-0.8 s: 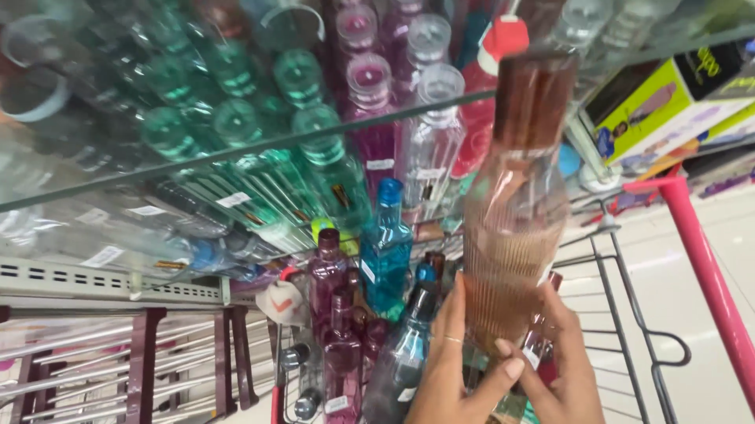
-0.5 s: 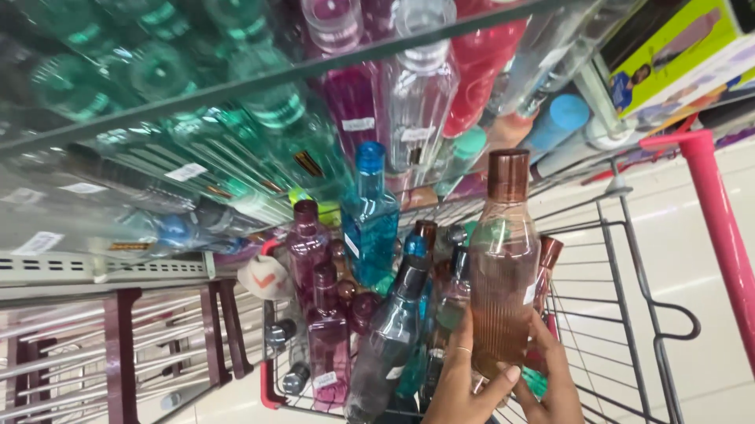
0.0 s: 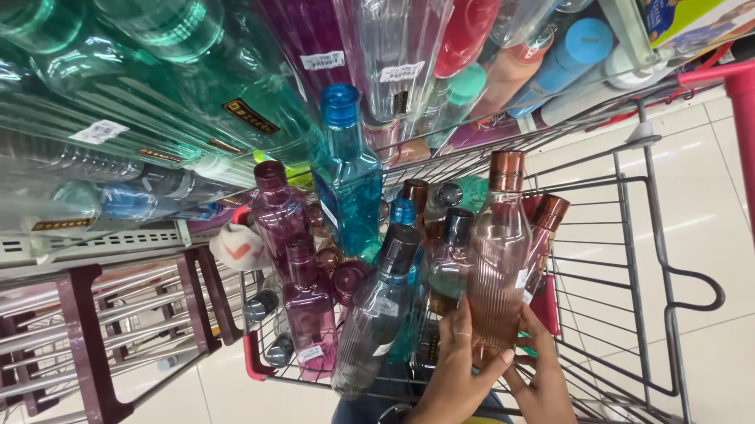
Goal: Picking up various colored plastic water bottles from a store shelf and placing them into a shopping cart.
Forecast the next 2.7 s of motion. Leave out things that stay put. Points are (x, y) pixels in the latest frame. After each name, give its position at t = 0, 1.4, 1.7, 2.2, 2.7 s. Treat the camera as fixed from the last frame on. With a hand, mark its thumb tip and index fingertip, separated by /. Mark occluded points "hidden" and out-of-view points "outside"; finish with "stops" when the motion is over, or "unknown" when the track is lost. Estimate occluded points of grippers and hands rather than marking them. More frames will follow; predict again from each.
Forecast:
brown ribbed plastic bottle with copper cap: (499, 265) (503, 282) (502, 278) (497, 256) (497, 256)
left hand: (508, 354)/(456, 298) (521, 335)/(469, 265) (493, 270)/(465, 240) unknown
right hand: (500, 361)/(524, 307) (532, 290)/(573, 248) (536, 279)/(578, 220) (552, 228)/(578, 175) (546, 211)/(573, 153)

